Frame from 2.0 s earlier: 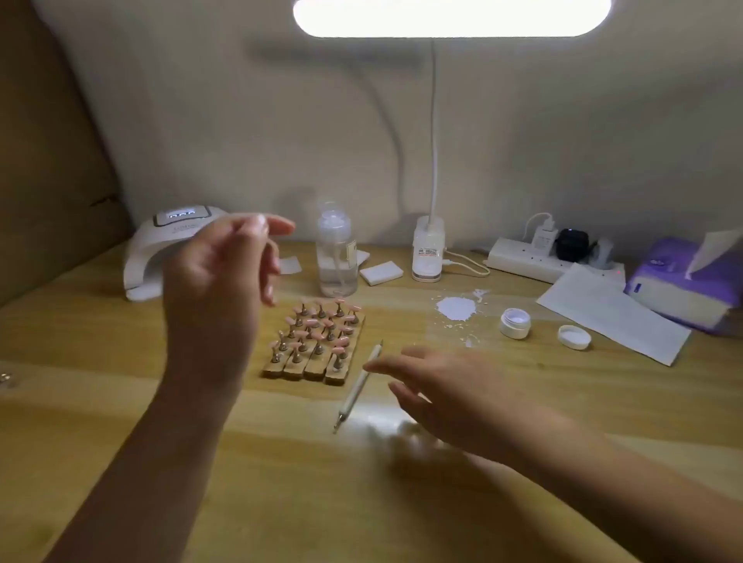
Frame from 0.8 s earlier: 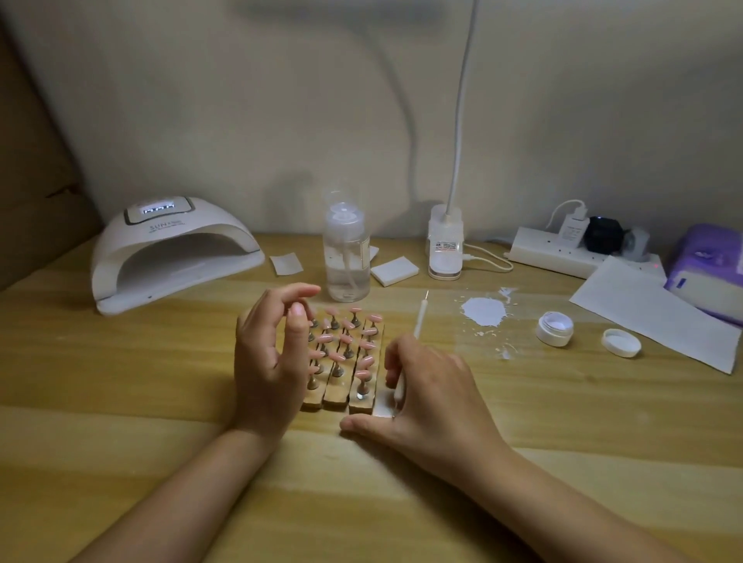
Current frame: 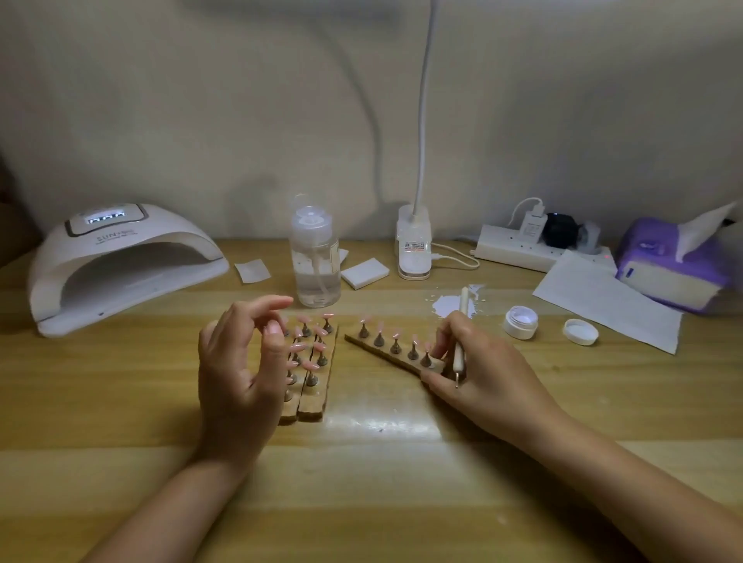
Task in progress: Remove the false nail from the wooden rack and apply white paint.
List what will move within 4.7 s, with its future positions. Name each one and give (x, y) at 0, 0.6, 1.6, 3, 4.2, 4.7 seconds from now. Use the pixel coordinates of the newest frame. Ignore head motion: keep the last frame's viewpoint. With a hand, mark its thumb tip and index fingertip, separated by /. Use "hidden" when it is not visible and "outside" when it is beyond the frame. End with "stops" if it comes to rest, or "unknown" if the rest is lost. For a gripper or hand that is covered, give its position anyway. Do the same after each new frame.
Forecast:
white dotting tool: (461, 333) (563, 361) (568, 358) (600, 300) (581, 294) (586, 296)
wooden nail rack: (395, 354) (492, 388) (523, 382) (490, 392) stops
pink false nail on metal stand: (427, 352) (517, 374) (529, 366) (557, 397) stops
pink false nail on metal stand: (413, 345) (500, 372) hidden (500, 363) stops
left hand: (277, 320)/(295, 300) (509, 391)/(506, 308) (541, 357)/(539, 364) (564, 404)/(577, 397) stops
right hand: (418, 373)/(436, 354) (512, 394)/(541, 378) (514, 387)/(545, 374) (543, 268)/(564, 310) (533, 283)/(555, 311) (540, 276)/(564, 307)

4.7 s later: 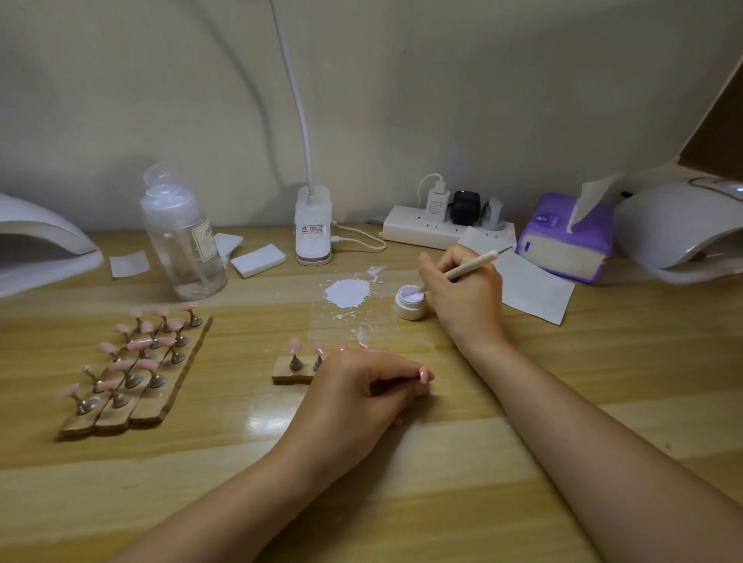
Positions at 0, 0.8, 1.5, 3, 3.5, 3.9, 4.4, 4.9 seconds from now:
white dotting tool: (463, 269) (462, 269) (472, 272) (524, 346) (513, 341) stops
right hand: (423, 252)/(442, 282) (419, 255)/(435, 286) (425, 242)/(446, 280) (416, 322)/(463, 359) (417, 344)/(457, 358) stops

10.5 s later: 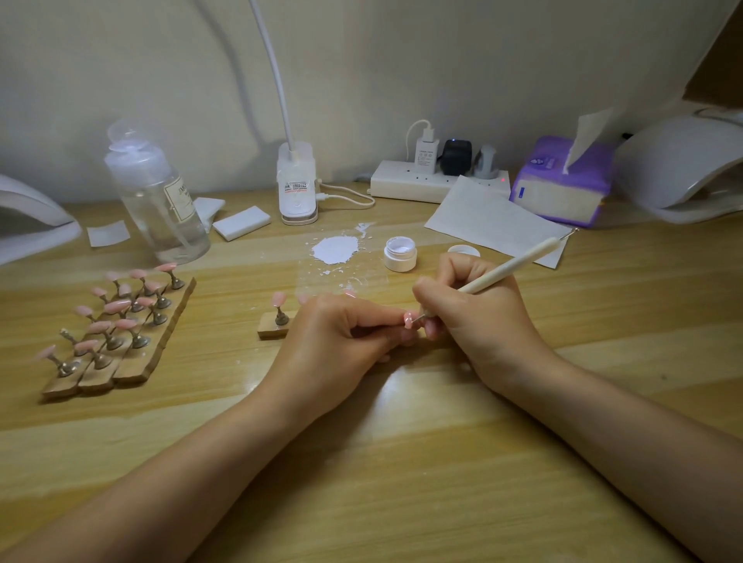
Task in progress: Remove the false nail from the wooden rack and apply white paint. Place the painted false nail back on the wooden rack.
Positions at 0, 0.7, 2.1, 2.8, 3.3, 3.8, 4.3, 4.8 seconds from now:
white dotting tool: (496, 274) (494, 274) (494, 275) (494, 276) (524, 274) (523, 273) (519, 272) (516, 273)
pink false nail on metal stand: (409, 320) (408, 320) (409, 320) (408, 320) (408, 318) (368, 247) (375, 296) (375, 296)
left hand: (414, 327)/(436, 319) (417, 327)/(439, 320) (414, 329)/(435, 319) (416, 329)/(437, 319) (416, 329)/(428, 317) (376, 252)/(380, 227) (389, 300)/(376, 257) (394, 301)/(380, 251)
right hand: (408, 287)/(441, 301) (406, 290)/(439, 305) (407, 290)/(440, 304) (408, 289)/(440, 305) (430, 235)/(462, 278) (437, 230)/(457, 270) (431, 233)/(451, 271) (428, 236)/(447, 272)

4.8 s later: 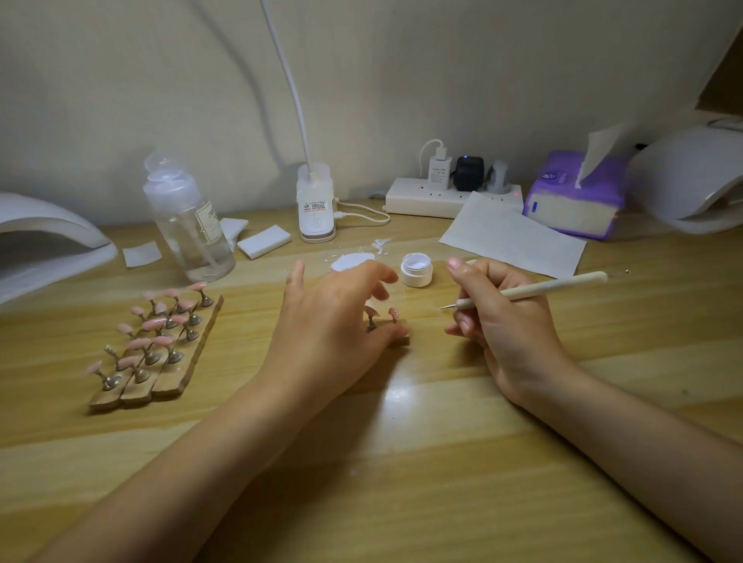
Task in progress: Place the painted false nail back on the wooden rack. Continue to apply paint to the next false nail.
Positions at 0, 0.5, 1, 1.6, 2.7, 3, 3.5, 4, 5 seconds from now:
white dotting tool: (531, 290) (527, 291) (546, 292) (498, 213) (473, 227) (475, 228) (554, 195) (553, 303) (544, 300)
pink false nail on metal stand: (370, 315) (372, 314) (454, 317) (437, 333) (434, 329) (431, 326) (427, 324) (440, 331) (449, 343)
left hand: (411, 317)/(398, 269) (383, 314)/(372, 318) (472, 326)/(470, 316) (461, 346)/(473, 347) (456, 343)/(468, 342) (455, 337)/(467, 340) (453, 329)/(469, 331) (457, 334)/(476, 327) (465, 342)/(483, 336)
right hand: (444, 255)/(463, 289) (441, 258)/(465, 292) (464, 251)/(482, 281) (427, 183)/(446, 221) (427, 206)/(445, 243) (427, 202)/(444, 240) (451, 129)/(461, 180) (441, 269)/(484, 313) (442, 299)/(482, 315)

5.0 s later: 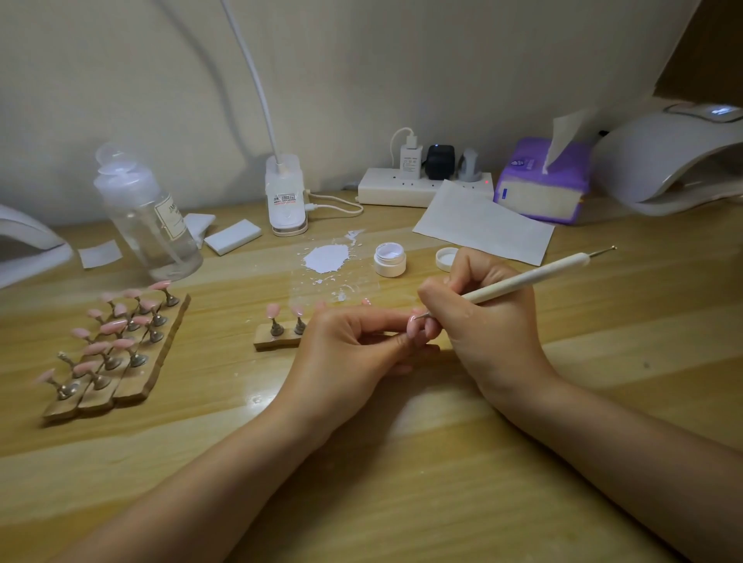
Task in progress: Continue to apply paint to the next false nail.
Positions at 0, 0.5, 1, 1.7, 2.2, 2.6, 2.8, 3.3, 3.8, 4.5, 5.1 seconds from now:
white dotting tool: (512, 283) (512, 284) (512, 284) (513, 284) (512, 285) (513, 284) (512, 285) (513, 285) (533, 281) (465, 203) (443, 213)
left hand: (436, 328)/(453, 321) (436, 329)/(452, 321) (439, 328)/(456, 321) (440, 330)/(455, 322) (437, 327)/(453, 327) (437, 329)/(453, 327) (438, 327)/(453, 325) (439, 329)/(454, 325) (433, 328)/(442, 323) (431, 321)/(438, 324) (430, 325)/(436, 328)
right hand: (414, 287)/(452, 300) (414, 288)/(452, 302) (413, 287)/(453, 302) (416, 288)/(453, 303) (415, 288)/(455, 303) (417, 286)/(454, 304) (417, 287)/(454, 302) (419, 286)/(454, 302) (447, 235)/(472, 283) (399, 170)/(427, 213) (400, 203)/(420, 236)

